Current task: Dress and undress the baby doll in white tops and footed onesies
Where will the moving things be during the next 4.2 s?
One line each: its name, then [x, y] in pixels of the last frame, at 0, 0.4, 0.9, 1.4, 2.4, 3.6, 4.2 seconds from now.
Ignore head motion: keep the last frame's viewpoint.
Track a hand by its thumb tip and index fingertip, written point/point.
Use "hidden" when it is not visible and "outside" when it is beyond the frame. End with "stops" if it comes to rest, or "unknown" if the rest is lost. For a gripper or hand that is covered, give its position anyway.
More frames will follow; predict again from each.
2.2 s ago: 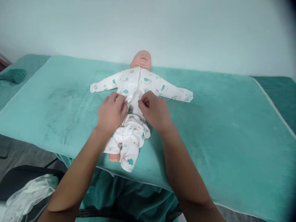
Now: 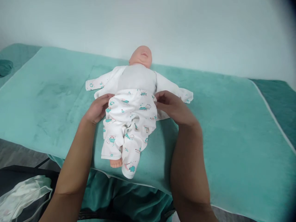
baby doll: [138, 74] [138, 74] [135, 73] [137, 74] [138, 66] [139, 61] [136, 61]
white printed baby pants: [129, 124] [130, 124] [129, 122] [130, 121] [132, 115] stops
left hand: [115, 101]/[116, 99] [119, 108]/[117, 102] [118, 97]/[110, 95] unknown
right hand: [151, 103]/[153, 100] [150, 109]/[155, 105] [150, 99]/[157, 99] [154, 92]/[158, 95] [150, 77]/[153, 81] [154, 84]/[156, 91] [149, 93]/[153, 93]

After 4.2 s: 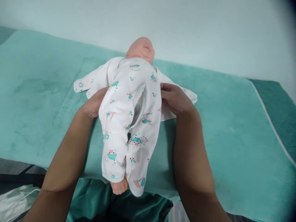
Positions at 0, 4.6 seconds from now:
white printed baby pants: [132, 117] [132, 111]
left hand: [121, 97]/[123, 94] [118, 87]/[112, 83]
right hand: [151, 94]/[155, 93] [149, 85]/[145, 87]

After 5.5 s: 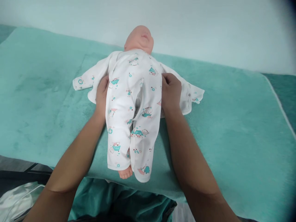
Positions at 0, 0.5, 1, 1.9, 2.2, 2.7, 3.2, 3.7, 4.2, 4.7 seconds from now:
white printed baby top: [102, 69] [102, 69] [102, 69] [102, 69] [102, 69] [102, 69] [102, 69] [102, 69] [102, 69] [103, 76]
white printed baby pants: [134, 109] [134, 108] [133, 109] [129, 111] [133, 112] [133, 112] [133, 112] [131, 112] [136, 114] [133, 122]
left hand: [114, 81]/[117, 77] [114, 81]/[114, 77] [107, 85]/[107, 80] [102, 180]/[108, 189] [135, 186]/[143, 188] [133, 189]/[144, 192] [126, 188]/[135, 189] [106, 176]/[110, 177] [96, 179]/[98, 180] [113, 106]/[116, 103]
right hand: [160, 77]/[156, 81] [161, 74]/[156, 75] [161, 71]/[157, 68] [151, 76]/[144, 79] [166, 65]/[158, 65] [152, 74]/[149, 64] [143, 82]/[145, 63] [142, 83]/[144, 63] [152, 72]/[149, 62] [159, 92]/[159, 93]

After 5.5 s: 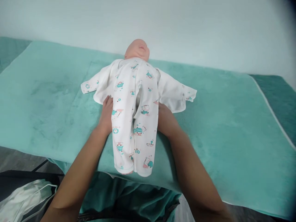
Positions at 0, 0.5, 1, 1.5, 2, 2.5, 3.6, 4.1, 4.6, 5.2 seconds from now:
white printed baby top: [164, 88] [166, 92] [164, 92] [164, 97] [157, 95] [143, 96] [138, 94] [141, 96] [143, 95] [141, 92]
left hand: [122, 107]/[125, 99] [117, 105]/[115, 111] [107, 110]/[108, 114] [98, 104]/[93, 96] [95, 100]/[92, 95] [97, 93]/[92, 89] [109, 81]/[107, 80] [136, 72]/[139, 68] [139, 64]/[137, 66] [139, 58]/[138, 56]
right hand: [147, 114]/[144, 116] [146, 123]/[141, 121] [151, 122]/[149, 126] [175, 101]/[180, 104] [172, 82]/[173, 89] [146, 78]/[148, 79] [146, 76]/[146, 74] [148, 73]/[150, 72] [142, 69]/[149, 75] [142, 56]/[139, 57]

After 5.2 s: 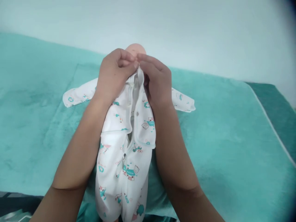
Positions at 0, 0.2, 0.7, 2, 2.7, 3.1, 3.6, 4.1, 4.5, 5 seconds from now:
white printed baby top: [139, 105] [137, 105] [136, 107] [136, 106] [135, 106] [134, 106] [134, 105] [133, 111] [134, 107] [132, 108]
left hand: [137, 66]/[135, 65] [137, 65]/[133, 63] [132, 72]/[134, 64] [130, 71]/[133, 65] [134, 67]/[133, 63] [133, 70]/[130, 65] [136, 63]/[129, 61] [129, 90]/[127, 93] [130, 85]/[132, 84] [126, 81]/[126, 82]
right hand: [139, 64]/[137, 65] [139, 60]/[135, 65] [136, 67]/[139, 67] [134, 68]/[136, 65] [127, 70]/[133, 66] [136, 65]/[140, 64] [141, 70]/[142, 63] [127, 100]/[142, 102] [134, 88]/[146, 94] [126, 80]/[138, 91]

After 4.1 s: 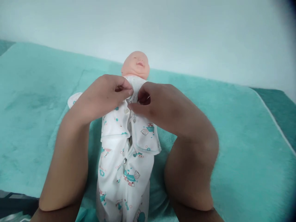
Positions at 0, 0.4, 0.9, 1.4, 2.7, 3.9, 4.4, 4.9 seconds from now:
left hand: [131, 95]/[129, 99] [132, 91]/[134, 90] [129, 87]/[128, 88] [128, 94]/[127, 89] [124, 97]/[122, 89] [129, 98]/[126, 90] [127, 98]/[122, 91] [122, 101]/[123, 90]
right hand: [129, 105]/[144, 108] [136, 94]/[148, 100] [128, 86]/[140, 96] [128, 88]/[136, 98] [129, 95]/[135, 95] [127, 104]/[129, 95] [125, 104]/[129, 96] [125, 103]/[130, 97]

